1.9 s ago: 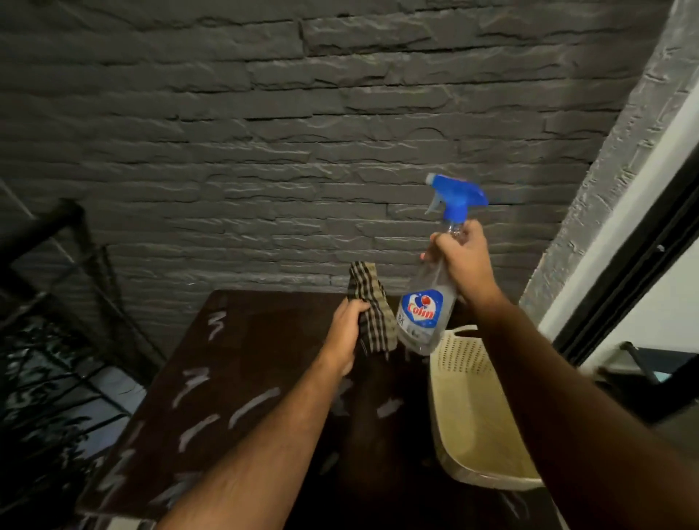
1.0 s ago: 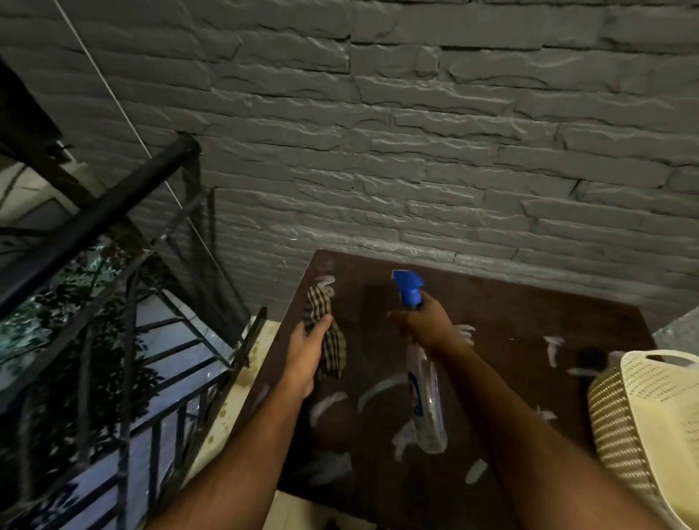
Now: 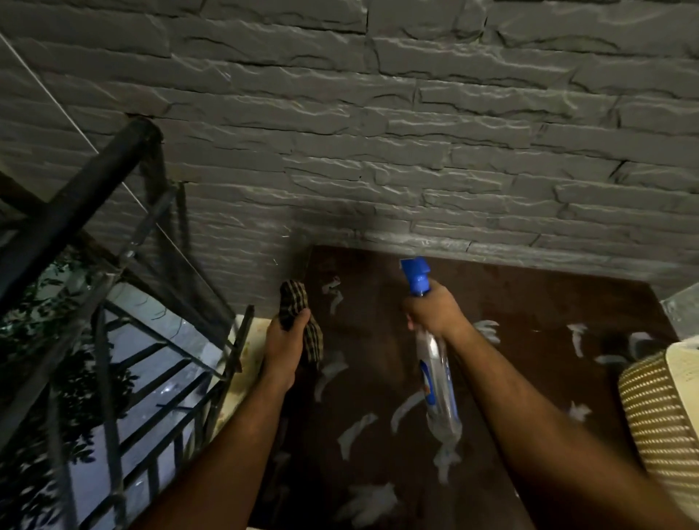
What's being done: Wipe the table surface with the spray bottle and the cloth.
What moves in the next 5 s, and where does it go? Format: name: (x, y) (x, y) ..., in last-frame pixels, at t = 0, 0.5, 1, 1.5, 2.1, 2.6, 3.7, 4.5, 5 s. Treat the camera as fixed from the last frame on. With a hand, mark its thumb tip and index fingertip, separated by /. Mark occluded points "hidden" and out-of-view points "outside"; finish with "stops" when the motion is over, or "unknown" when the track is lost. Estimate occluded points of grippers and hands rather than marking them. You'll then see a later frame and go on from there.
clear spray bottle with blue nozzle: (430, 352) (385, 369) (377, 334) (383, 326) (381, 330) (386, 335) (382, 351) (379, 398) (380, 402)
dark checkered cloth: (301, 320) (287, 287) (318, 253) (334, 257) (347, 282) (321, 256) (349, 291) (321, 288) (316, 313)
left hand: (306, 309)/(299, 308) (289, 273)/(284, 283) (322, 257)/(312, 252) (333, 256)/(323, 256) (339, 280)/(335, 278) (319, 260)/(312, 260) (349, 297)/(346, 287) (321, 293)/(319, 282) (314, 317)/(310, 309)
right hand: (407, 310)/(409, 295) (357, 319)/(362, 312) (355, 274)/(364, 279) (366, 276)/(370, 275) (364, 277)/(366, 277) (368, 287)/(368, 286) (365, 306)/(365, 304) (352, 356)/(355, 358) (355, 361)/(356, 355)

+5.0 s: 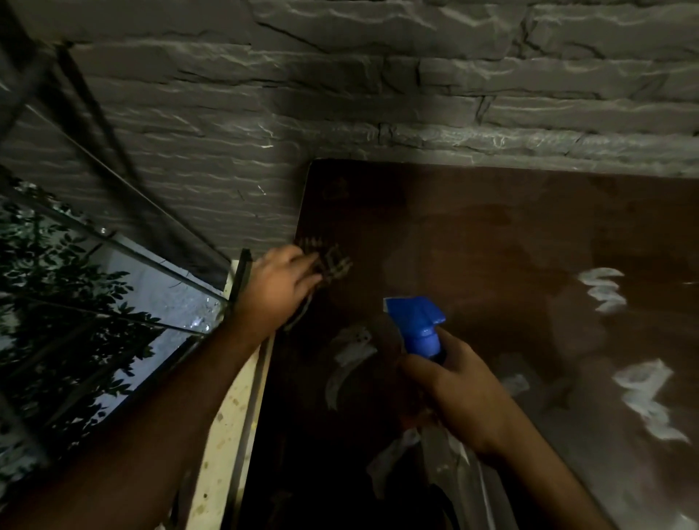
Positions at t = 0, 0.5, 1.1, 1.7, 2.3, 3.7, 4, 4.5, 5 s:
clear spray bottle with blue nozzle: (448, 448) (445, 451) (437, 454) (445, 490) outside outside outside outside outside
dark checkered cloth: (322, 266) (321, 257) (355, 257) (371, 328) (352, 294) (313, 333) (301, 406) (334, 452) (306, 522)
left hand: (319, 274)/(312, 259) (319, 267)/(311, 253) (353, 266)/(345, 249) (366, 336)/(365, 315) (347, 303)/(341, 280) (311, 346)/(303, 323) (299, 427)/(295, 395) (337, 480)/(330, 438) outside/(291, 510)
right hand: (394, 363)/(394, 350) (396, 364)/(396, 350) (392, 356)/(391, 349) (391, 390)/(394, 383) (416, 511)/(412, 490) outside/(382, 516) outside outside outside

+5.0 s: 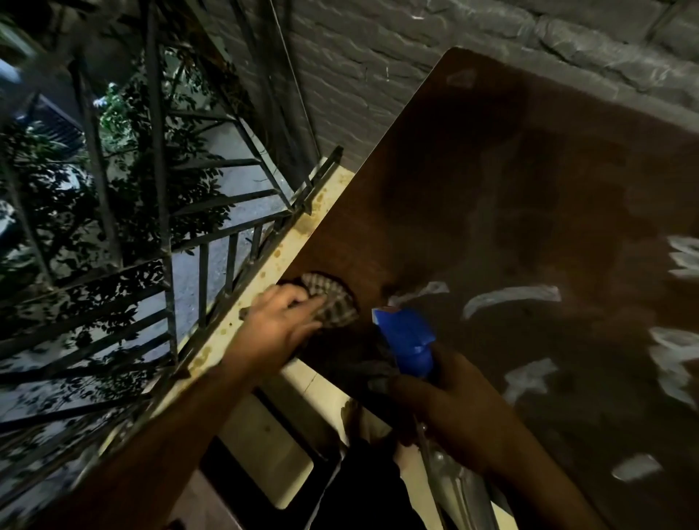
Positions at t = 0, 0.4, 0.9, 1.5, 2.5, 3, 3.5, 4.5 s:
clear spray bottle with blue nozzle: (446, 464) (470, 473) (502, 479) (520, 483) outside outside outside (531, 406)
dark checkered cloth: (327, 301) (352, 329) (382, 328) (361, 339) (415, 279) (435, 292) (453, 306) (438, 165)
left hand: (314, 315)/(318, 291) (337, 354)/(345, 327) (373, 349)/(378, 322) (357, 359)/(361, 333) (410, 289)/(404, 270) (436, 315)/(430, 290) (444, 323)/(437, 300) (435, 169)/(429, 157)
right hand: (381, 381)/(381, 370) (414, 388)/(406, 373) (446, 381)/(453, 378) (470, 389)/(479, 386) (447, 485)/(464, 493) outside/(518, 486) (553, 469)/(541, 446) (502, 314)/(512, 316)

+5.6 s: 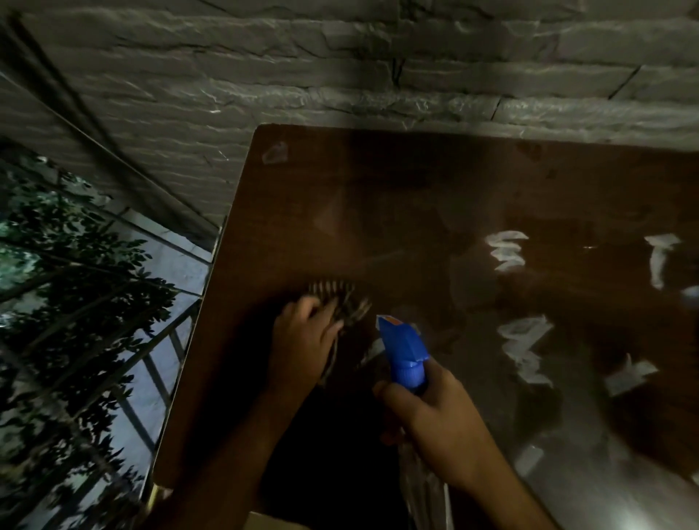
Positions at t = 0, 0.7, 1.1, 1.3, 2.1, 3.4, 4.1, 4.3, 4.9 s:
clear spray bottle with blue nozzle: (421, 464) (385, 369) (353, 334) (363, 326) (372, 279) (403, 240) (408, 240) (403, 243) (439, 254)
dark checkered cloth: (336, 306) (249, 277) (321, 210) (287, 228) (338, 221) (351, 151) (349, 145) (389, 167) (389, 167)
left hand: (328, 324)/(322, 310) (251, 292)/(244, 284) (313, 217)/(309, 207) (285, 239)/(282, 231) (330, 225)/(331, 217) (352, 149)/(343, 153) (350, 150)/(343, 149) (385, 171)/(384, 163) (384, 165)/(381, 162)
right hand: (376, 389)/(380, 367) (348, 303)/(357, 298) (325, 272)/(333, 265) (337, 273)/(347, 270) (346, 215)/(353, 214) (374, 184)/(381, 187) (378, 197)/(382, 188) (378, 201)/(382, 189) (414, 192)/(418, 197)

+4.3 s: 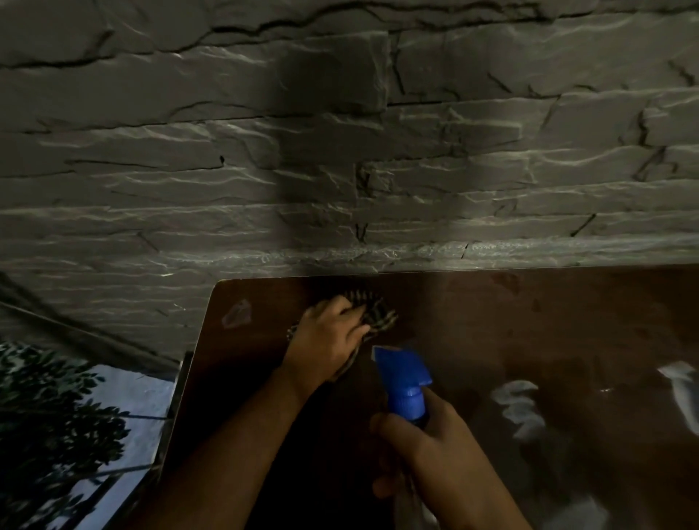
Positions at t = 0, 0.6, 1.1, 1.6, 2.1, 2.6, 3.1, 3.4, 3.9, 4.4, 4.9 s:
clear spray bottle with blue nozzle: (413, 488) (462, 492) (471, 438) (467, 485) (495, 491) (506, 513) outside outside outside outside outside
dark checkered cloth: (366, 316) (366, 315) (335, 300) (400, 299) (393, 314) (368, 309) (378, 301) (393, 389) (386, 378) (364, 393) (354, 399)
left hand: (362, 322)/(360, 310) (361, 316)/(356, 308) (335, 307)/(328, 305) (400, 300)/(393, 293) (389, 316)/(383, 305) (365, 313)/(362, 306) (382, 304)/(375, 296) (385, 397)/(383, 385) (381, 375)/(379, 364) (363, 409)/(357, 396) (349, 399)/(346, 388)
right hand: (370, 426)/(370, 393) (411, 400)/(414, 395) (425, 336)/(433, 335) (425, 395)/(427, 387) (445, 415)/(451, 397) (451, 427)/(456, 410) (457, 481)/(454, 472) (454, 487)/(453, 467) (454, 492)/(451, 470) (459, 513)/(467, 521) outside

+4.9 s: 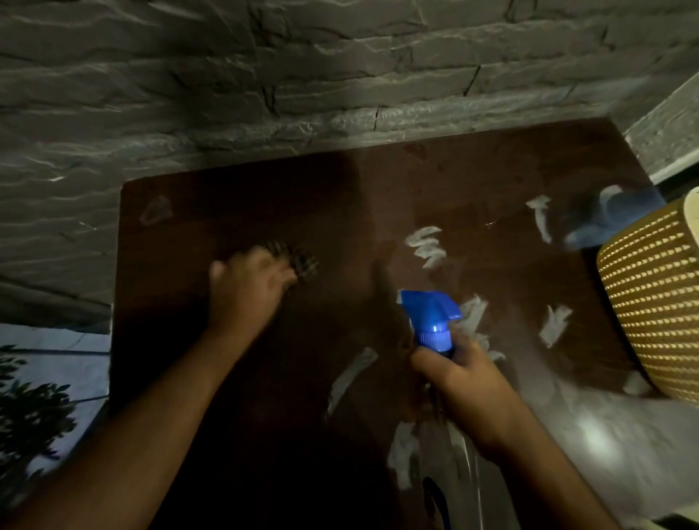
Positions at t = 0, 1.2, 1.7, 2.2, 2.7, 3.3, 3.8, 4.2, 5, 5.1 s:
clear spray bottle with blue nozzle: (446, 432) outside outside outside outside outside outside outside outside outside
dark checkered cloth: (291, 264) (374, 343) (378, 378) (362, 334) (405, 425) (394, 472) (414, 528) (444, 480) outside outside
left hand: (285, 263)/(282, 259) (369, 366)/(362, 350) (377, 389)/(367, 372) (362, 345)/(352, 328) (410, 451)/(403, 430) (389, 492)/(384, 461) outside/(401, 505) (448, 511)/(438, 481) outside/(454, 521) outside/(454, 502)
right hand: (409, 365)/(407, 365) (455, 454)/(457, 445) (473, 470)/(471, 459) (462, 515)/(459, 493) (463, 486)/(460, 470) (498, 484)/(495, 471) (524, 500)/(522, 483) (526, 482)/(531, 467) outside/(686, 515) outside

